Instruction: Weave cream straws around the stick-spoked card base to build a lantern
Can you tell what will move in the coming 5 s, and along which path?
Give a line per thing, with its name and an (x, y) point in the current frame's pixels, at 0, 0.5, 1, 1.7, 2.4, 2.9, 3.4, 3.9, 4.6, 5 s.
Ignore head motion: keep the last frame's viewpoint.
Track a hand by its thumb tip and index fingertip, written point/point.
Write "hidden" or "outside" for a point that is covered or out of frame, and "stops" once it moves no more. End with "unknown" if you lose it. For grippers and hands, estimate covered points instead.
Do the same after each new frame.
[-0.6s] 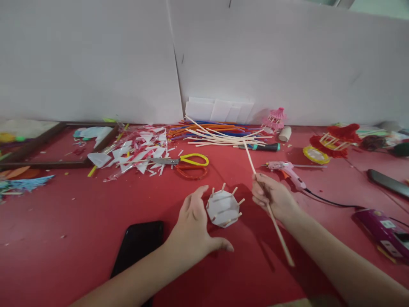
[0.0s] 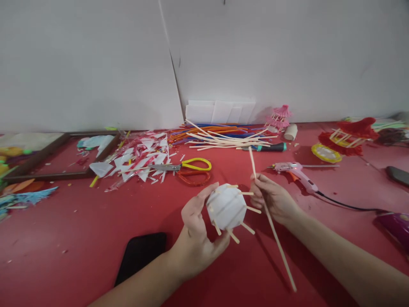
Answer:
single long cream straw: (269, 217) (260, 228) (263, 237) (289, 254) (295, 267) (307, 277) (308, 278) (309, 279) (282, 280) (268, 281)
white card base with stick spokes: (226, 207) (229, 204) (227, 206) (219, 195) (224, 196) (225, 199) (225, 199) (224, 198) (217, 194) (213, 192)
left hand: (229, 228)/(218, 190) (231, 228)/(210, 183) (233, 224)/(226, 185) (224, 209)/(208, 184) (226, 208)/(214, 185) (227, 209)/(215, 187) (232, 213)/(227, 203) (233, 214)/(224, 202) (227, 211)/(222, 201) (224, 209)/(214, 192)
right hand: (253, 181)/(253, 181) (243, 203)/(244, 204) (241, 204)/(246, 209) (255, 209)/(249, 208) (248, 215)/(239, 210) (250, 216)/(239, 214) (252, 215)/(239, 213) (250, 214)/(240, 212) (240, 227)/(230, 224) (235, 245)/(219, 225)

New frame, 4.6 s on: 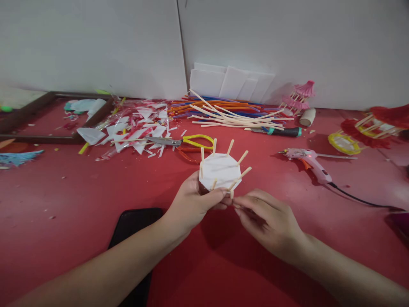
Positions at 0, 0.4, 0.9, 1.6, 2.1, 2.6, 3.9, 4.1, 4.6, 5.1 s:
single long cream straw: (286, 268) (270, 267) (279, 269) (306, 278) (308, 269) (319, 281) (290, 259) (274, 247) (281, 261) (294, 264)
white card base with stick spokes: (220, 173) (215, 171) (216, 169) (220, 177) (223, 180) (229, 180) (225, 181) (228, 181) stops
left hand: (230, 192)/(224, 181) (227, 189)/(216, 170) (230, 186)/(215, 165) (221, 198)/(216, 181) (224, 204)/(221, 184) (238, 203)/(232, 179) (239, 200)/(231, 177) (242, 200)/(236, 179) (241, 200)/(233, 177) (245, 202)/(239, 178)
right hand: (242, 209)/(232, 206) (235, 227)/(220, 205) (239, 224)/(220, 202) (250, 214)/(246, 216) (257, 205)/(253, 204) (260, 203)/(255, 205) (248, 203)/(242, 199) (244, 206)/(240, 200) (247, 204)/(238, 203) (253, 205)/(241, 204)

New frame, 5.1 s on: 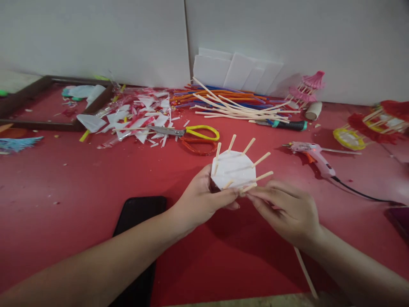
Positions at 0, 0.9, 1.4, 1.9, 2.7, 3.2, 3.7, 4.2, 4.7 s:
single long cream straw: (296, 250) (290, 241) (285, 235) (287, 241) (299, 264) (302, 263) (302, 263) (301, 260) (298, 258)
left hand: (249, 191)/(242, 169) (248, 196)/(242, 162) (245, 199)/(238, 161) (248, 189)/(237, 167) (254, 193)/(245, 173) (252, 192)/(243, 167) (248, 189)/(242, 174) (245, 187)/(235, 173) (241, 186)/(234, 176)
right hand: (256, 195)/(244, 194) (252, 191)/(253, 197) (248, 191)/(272, 206) (253, 194)/(248, 191) (257, 195)/(255, 202) (256, 194)/(253, 201) (251, 196)/(246, 200) (252, 193)/(248, 194) (247, 199)/(243, 199)

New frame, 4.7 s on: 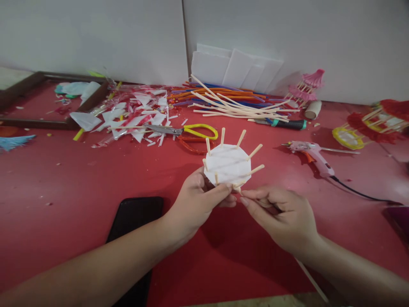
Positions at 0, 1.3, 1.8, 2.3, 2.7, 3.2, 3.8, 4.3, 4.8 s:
single long cream straw: (297, 260) (197, 234) (191, 232) (189, 230) (187, 233) stops
white card base with stick spokes: (228, 166) (218, 154) stops
pink hot glue gun: (313, 152) (313, 149) (329, 174) (296, 182) (285, 181) (283, 181) (287, 178) (289, 175) (290, 173)
left hand: (239, 186)/(232, 176) (230, 173)/(226, 166) (226, 169)/(221, 161) (224, 169)/(218, 166) (228, 168)/(222, 163) (230, 169)/(222, 166) (227, 170)/(217, 162) (226, 170)/(218, 159) (227, 170)/(219, 156)
right hand: (245, 199)/(241, 200) (316, 160)/(325, 165) (290, 174)/(294, 173) (276, 190)/(271, 188) (277, 194)/(268, 195) (276, 194)/(272, 197) (278, 194)/(268, 191) (280, 190)/(277, 191) (280, 187)/(277, 189)

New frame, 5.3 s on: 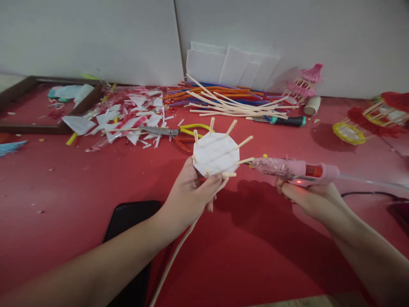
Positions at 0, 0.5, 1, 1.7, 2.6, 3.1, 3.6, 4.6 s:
single long cream straw: (183, 239) (196, 239) (256, 227) (256, 227) (306, 224) (309, 223) (306, 225) (314, 240)
white card base with stick spokes: (216, 154) (213, 154) (214, 153) (212, 154) (230, 166) (236, 172) (236, 171) (238, 181)
pink hot glue gun: (295, 170) (285, 165) (276, 160) (298, 156) stops
left hand: (228, 171)/(219, 161) (220, 171)/(215, 167) (223, 171)/(215, 160) (221, 170)/(214, 161) (238, 186)/(233, 174) (242, 197)/(237, 176) (246, 195)/(237, 181) (243, 204)/(241, 203)

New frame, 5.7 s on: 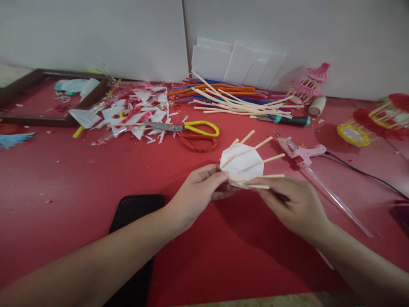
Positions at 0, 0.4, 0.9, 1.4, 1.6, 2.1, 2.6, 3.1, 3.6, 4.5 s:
single long cream straw: (319, 252) (248, 185) (239, 187) (277, 201) (286, 205) (239, 205) (247, 205) (262, 215) (272, 227) (275, 220)
white card base with stick spokes: (242, 165) (240, 164) (239, 165) (220, 150) (220, 148) (230, 156) (232, 155) (237, 154) stops
left hand: (235, 174)/(236, 175) (244, 186)/(242, 167) (240, 185)/(237, 169) (225, 167)/(221, 157) (225, 167)/(220, 153) (237, 177)/(232, 165) (239, 175)/(236, 164) (243, 181)/(240, 169) (240, 186)/(242, 173) (239, 180)/(236, 167)
right hand: (263, 187)/(249, 185) (259, 189)/(244, 185) (256, 193)/(241, 188) (256, 188)/(251, 189) (268, 191)/(256, 189) (249, 215)/(241, 218) (248, 194)/(248, 199) (248, 198)/(247, 202) (246, 188)/(254, 198) (242, 182)/(243, 185)

